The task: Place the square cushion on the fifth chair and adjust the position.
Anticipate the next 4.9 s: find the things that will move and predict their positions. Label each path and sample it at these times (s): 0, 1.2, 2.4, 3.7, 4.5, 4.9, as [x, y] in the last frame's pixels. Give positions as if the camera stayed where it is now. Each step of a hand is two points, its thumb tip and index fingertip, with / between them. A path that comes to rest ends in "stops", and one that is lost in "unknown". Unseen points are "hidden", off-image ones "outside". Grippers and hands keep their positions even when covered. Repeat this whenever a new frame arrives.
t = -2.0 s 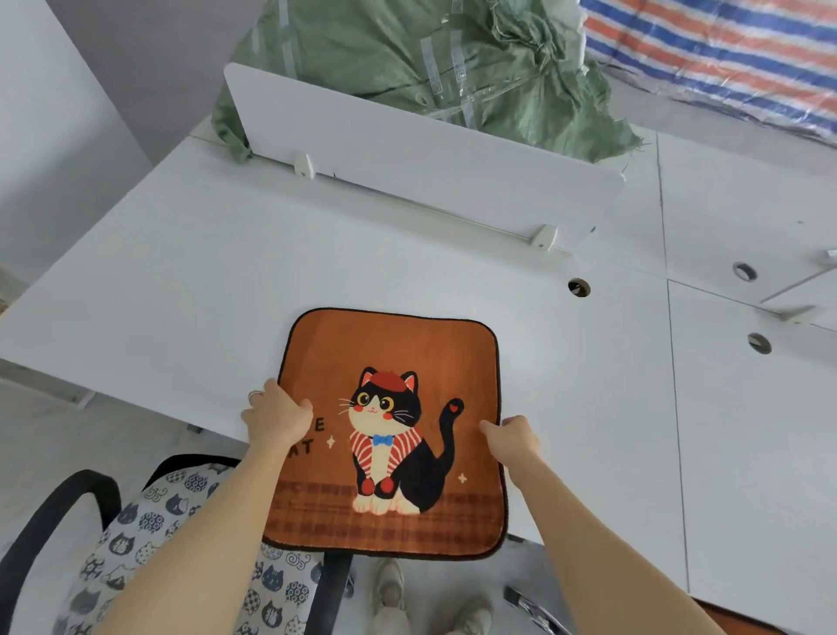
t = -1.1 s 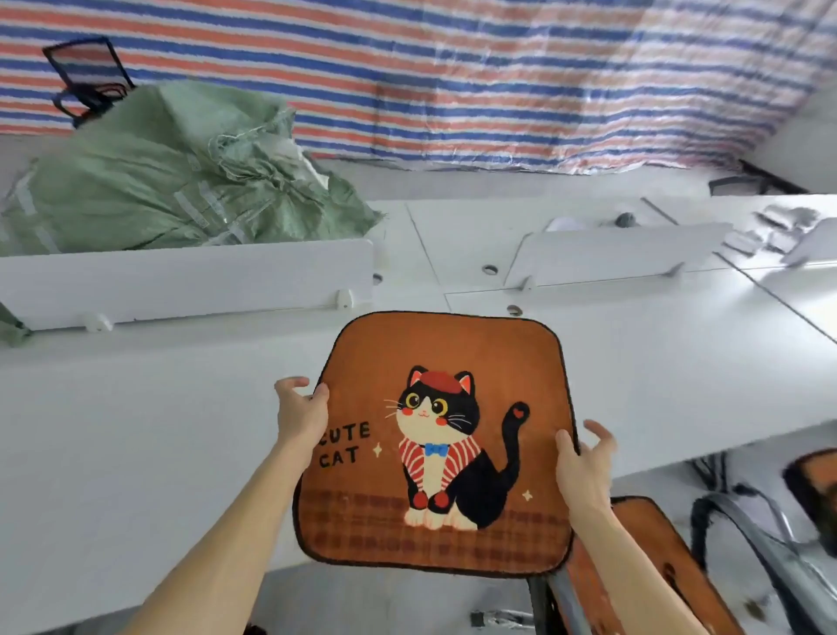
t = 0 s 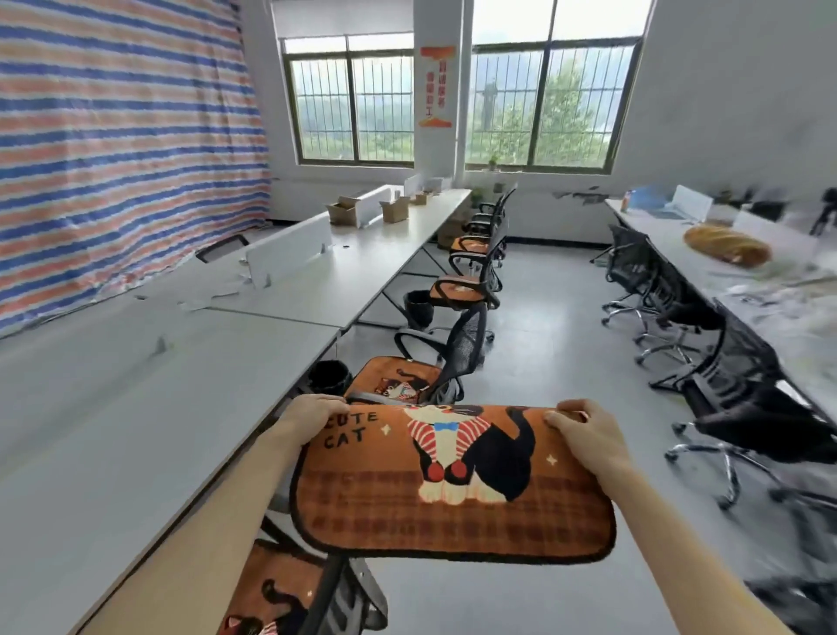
orange square cat cushion: [451, 454] [562, 254] [564, 198] [551, 176] [538, 171] [525, 170]
left hand: [348, 409]/[351, 406] [517, 230]/[516, 234] [535, 184]/[535, 187] [530, 167]/[529, 170] [520, 166]/[520, 167] [509, 165]/[509, 165]
right hand: [545, 411]/[554, 408] [614, 235]/[615, 238] [595, 185]/[597, 187] [570, 168]/[571, 169] [554, 163]/[555, 164] [538, 162]/[539, 163]

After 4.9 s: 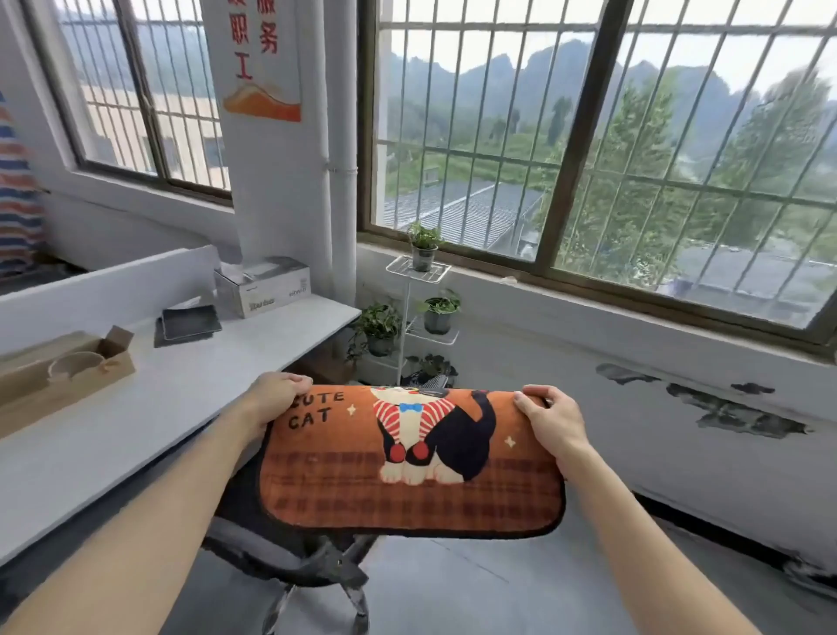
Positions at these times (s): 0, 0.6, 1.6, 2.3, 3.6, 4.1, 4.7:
orange square cat cushion: [412, 437] [323, 389] [315, 450] [317, 480] stops
left hand: [310, 384]/[316, 385] [239, 383]/[244, 385] [260, 492]/[250, 504] [278, 528]/[263, 540] [290, 481]/[270, 478] [275, 492]/[252, 489] [344, 507]/[310, 512]
right hand: [514, 396]/[518, 393] [375, 346]/[379, 345] [336, 405]/[331, 405] [345, 439]/[342, 439] [306, 452]/[300, 443] [299, 450]/[294, 437] [360, 480]/[366, 455]

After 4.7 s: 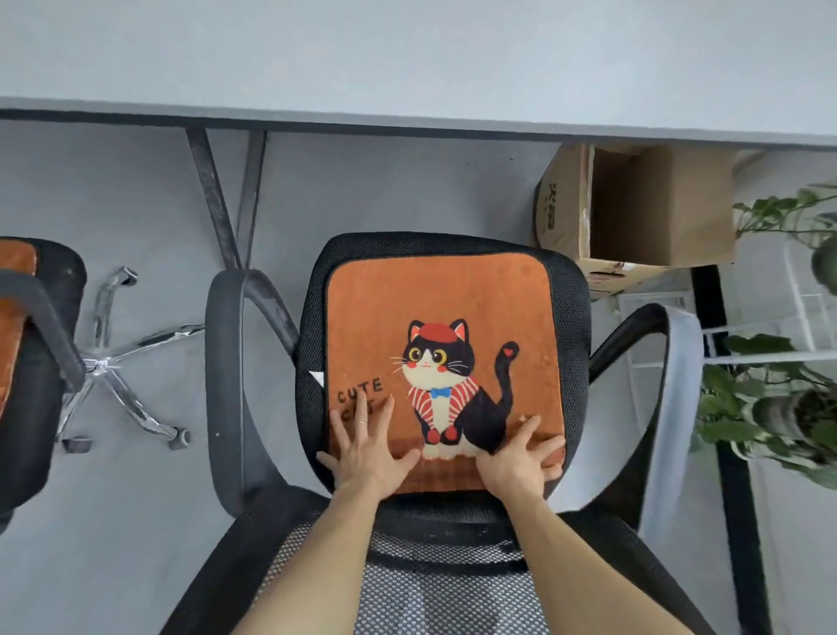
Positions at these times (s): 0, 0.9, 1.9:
left hand: [419, 454]/[389, 398] [325, 389]/[312, 381] [330, 370]/[313, 351]
right hand: [483, 447]/[541, 421] [554, 406]/[570, 405] [561, 401]/[563, 406]

